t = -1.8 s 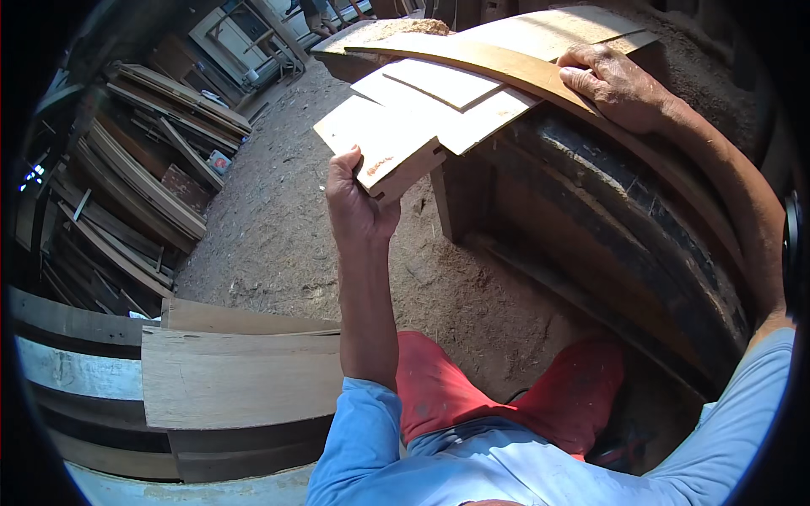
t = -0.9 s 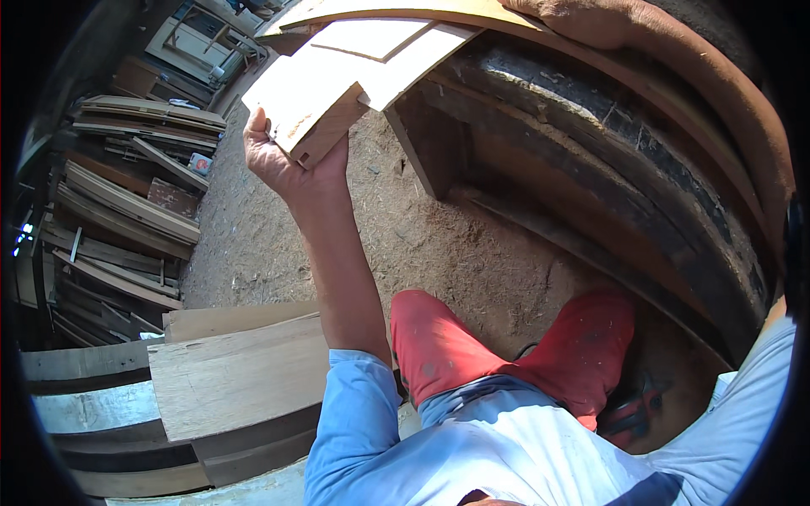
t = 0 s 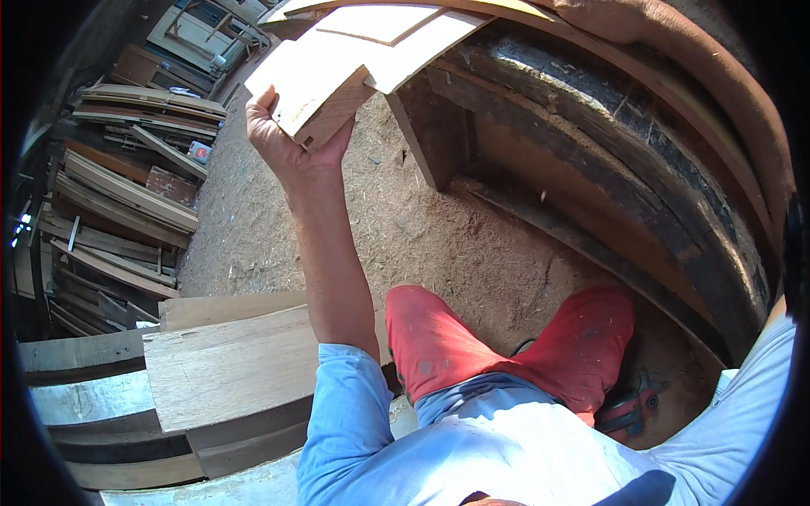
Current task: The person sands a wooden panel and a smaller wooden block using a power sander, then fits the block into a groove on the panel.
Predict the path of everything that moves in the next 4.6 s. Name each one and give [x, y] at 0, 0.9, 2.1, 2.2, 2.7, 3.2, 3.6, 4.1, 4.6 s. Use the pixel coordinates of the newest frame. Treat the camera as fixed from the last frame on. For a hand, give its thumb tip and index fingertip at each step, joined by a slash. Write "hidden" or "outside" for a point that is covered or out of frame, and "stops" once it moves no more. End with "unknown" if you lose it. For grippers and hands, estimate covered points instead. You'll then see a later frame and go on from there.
small grooved wooden block: [308, 92] [131, 252] [137, 381] stops
long raised wooden panel: [395, 30] [395, 30] outside outside outside stops
red electric power sander: [629, 407] [629, 407] [629, 407] [629, 407] [617, 413] [632, 409] [640, 413] [601, 352] [379, 265]
left hand: [265, 94]/[293, 64] [142, 272]/[116, 270] [407, 74]/[400, 41] [415, 65]/[411, 34] [375, 58]/[382, 38] [371, 69]/[372, 44] [378, 96]/[381, 70] [456, 387]/[455, 334] [405, 380]/[372, 349]
right hand: outside outside outside [578, 22]/outside [639, 397]/[652, 394] [622, 409]/[629, 408] [637, 399]/[645, 386] [599, 382]/[610, 363] [339, 361]/[387, 280]

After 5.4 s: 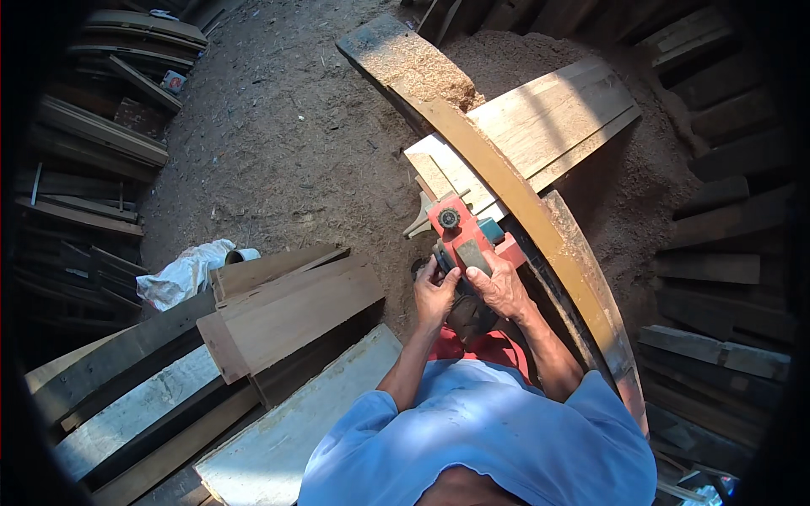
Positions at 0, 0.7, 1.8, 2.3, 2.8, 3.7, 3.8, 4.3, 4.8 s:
long raised wooden panel: [532, 137] [532, 137] [535, 140] [533, 120] [521, 104] [521, 134] [525, 132] [532, 135] [532, 135]
red electric power sander: [463, 240] [430, 191] [498, 319] [503, 372] hidden hidden hidden hidden hidden
left hand: [460, 269]/[446, 254] [424, 217]/[419, 207] [425, 185]/[428, 187] [399, 175]/[400, 177] [383, 169]/[382, 162] [404, 178]/[410, 180] [408, 179]/[415, 181] [391, 290]/[368, 275] [239, 350]/[219, 358]
right hand: [468, 269]/[478, 268] [430, 209]/[441, 210] [485, 324]/[498, 312] [518, 362]/[519, 368] [505, 367]/[505, 375] [495, 341]/[494, 339] [495, 337]/[493, 332] [509, 165]/[525, 153] [522, 155]/[535, 150]

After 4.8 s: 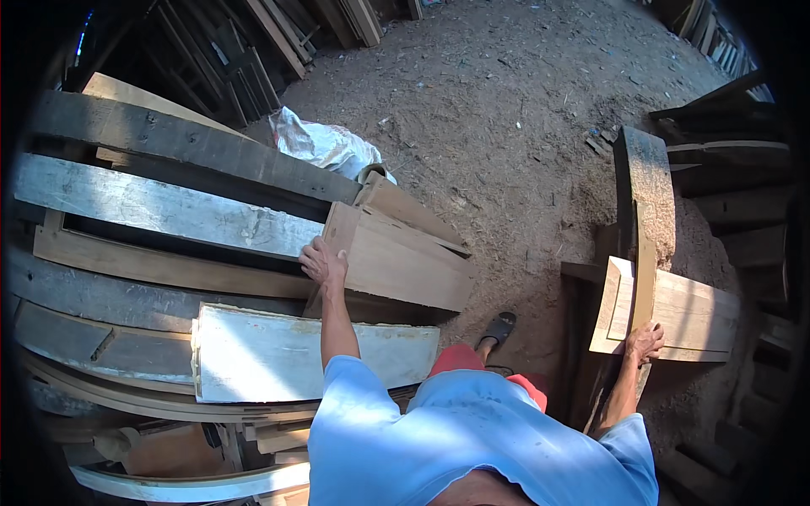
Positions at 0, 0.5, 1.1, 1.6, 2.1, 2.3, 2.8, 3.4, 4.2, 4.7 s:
small grooved wooden block: [337, 240] [437, 244] [573, 313] [579, 301] [589, 250] [577, 296] [549, 371] [540, 489] [528, 505] [551, 471]
left hand: [341, 253]/[316, 242] [441, 256]/[433, 238] [571, 320]/[565, 308] [577, 307]/[570, 291] [587, 247]/[582, 240] [577, 297]/[571, 284] [546, 379]/[549, 361] [565, 450]/[599, 456] [574, 449]/[598, 453] [629, 301]/[631, 270]
right hand: [651, 321]/[658, 324] [646, 322]/[655, 325] [639, 325]/[650, 329] [636, 327]/[649, 329] [635, 326]/[649, 329] [636, 323]/[650, 326] [629, 355]/[642, 356] [536, 496]/[534, 481] outside/[515, 498] [549, 473]/[544, 463]

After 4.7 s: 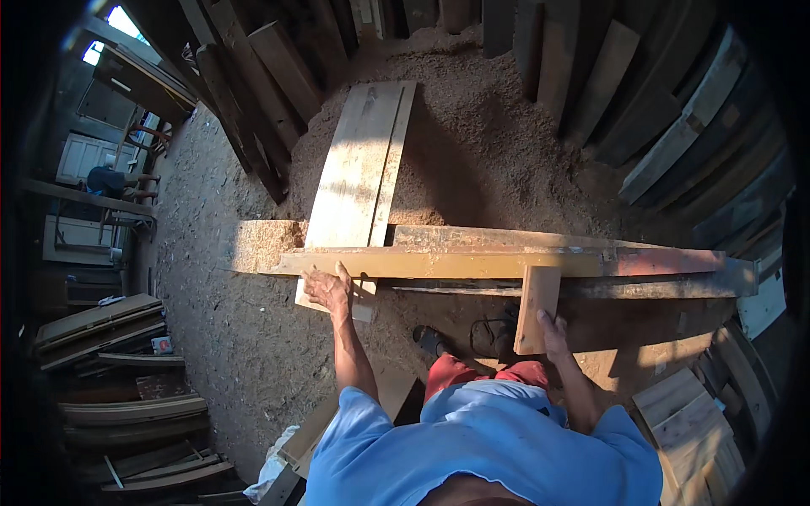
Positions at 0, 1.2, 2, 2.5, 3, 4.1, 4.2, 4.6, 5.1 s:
small grooved wooden block: [538, 310] [405, 315] [614, 292] [490, 266] [479, 248] [482, 249] [475, 249] [478, 246] [475, 242]
long raised wooden panel: [358, 190] [358, 204] [340, 210] [343, 209] [352, 222] [386, 298] [382, 300] [389, 341] [389, 339]
left hand: [342, 264]/[314, 268] [323, 294]/[324, 302] [322, 290]/[323, 297] [329, 291]/[335, 299] [342, 314]/[349, 321] [350, 331]/[360, 339] [349, 333]/[360, 342] [356, 385]/[366, 387] [359, 358]/[361, 358]
right hand: [540, 313]/[536, 311] [407, 321]/[427, 319] [614, 296]/[611, 287] [497, 272]/[505, 259] [479, 247]/[484, 242] [480, 246]/[488, 242] [478, 246]/[484, 242] [479, 240]/[481, 243] [479, 237]/[479, 239]

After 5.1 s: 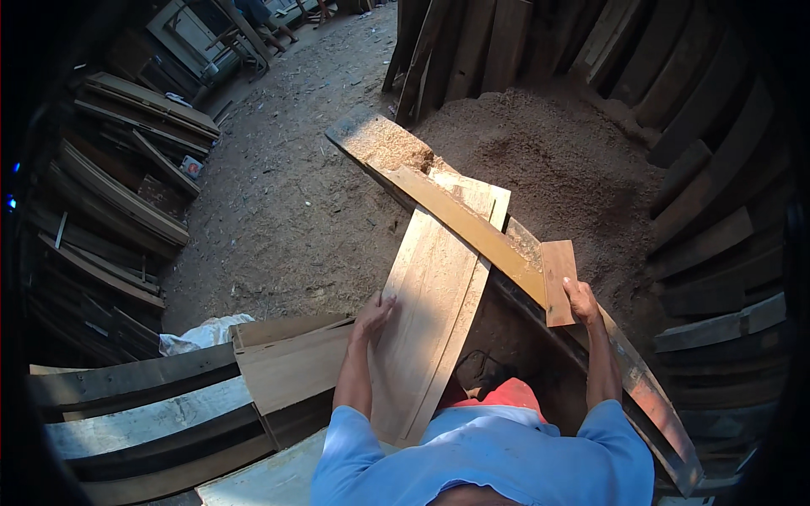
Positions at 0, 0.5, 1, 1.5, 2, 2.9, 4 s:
small grooved wooden block: [559, 282] [563, 281] [561, 272] [550, 232] [776, 263] [756, 246] [686, 355]
long raised wooden panel: [430, 304] [411, 335] [377, 331] [427, 176] [633, 118] [757, 116] [694, 121]
left hand: [395, 299]/[392, 300] [380, 346]/[377, 340] [345, 370]/[341, 358] [356, 283]/[346, 264] [565, 216]/[543, 167] unknown
right hand: [568, 280]/[562, 283] [569, 278]/[565, 287] [570, 271]/[556, 279] [573, 240]/[538, 216] unknown

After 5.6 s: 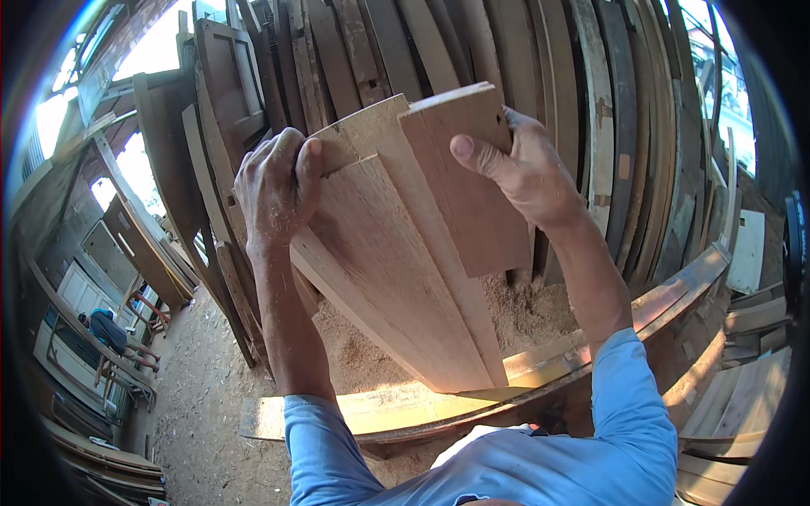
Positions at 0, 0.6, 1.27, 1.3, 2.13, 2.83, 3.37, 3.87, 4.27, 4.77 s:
small grooved wooden block: [466, 177] [430, 203] [484, 352] [485, 354] [500, 386] [501, 389] [502, 387] [467, 385] [434, 380] [441, 380]
long raised wooden panel: [399, 259] [365, 261] [323, 294] [325, 295] [309, 352] [294, 408] [301, 407] [289, 397] [276, 397] [296, 427]
left hand: [316, 135]/[298, 162] [262, 153]/[260, 167] [189, 194]/[204, 199] [189, 195]/[204, 198] [154, 293]/[148, 259] [324, 392]/[332, 392] [309, 395]/[317, 394] [301, 395]/[316, 390] [300, 398]/[300, 388] [292, 423]/[297, 400]
right hand: [456, 146]/[452, 132] [426, 214]/[430, 162] [484, 368]/[486, 344] [485, 370]/[487, 346] [504, 396]/[505, 379] [513, 390]/[506, 377] [517, 388]/[509, 375] [482, 390]/[475, 372] [446, 390]/[442, 368] [458, 382]/[451, 366]

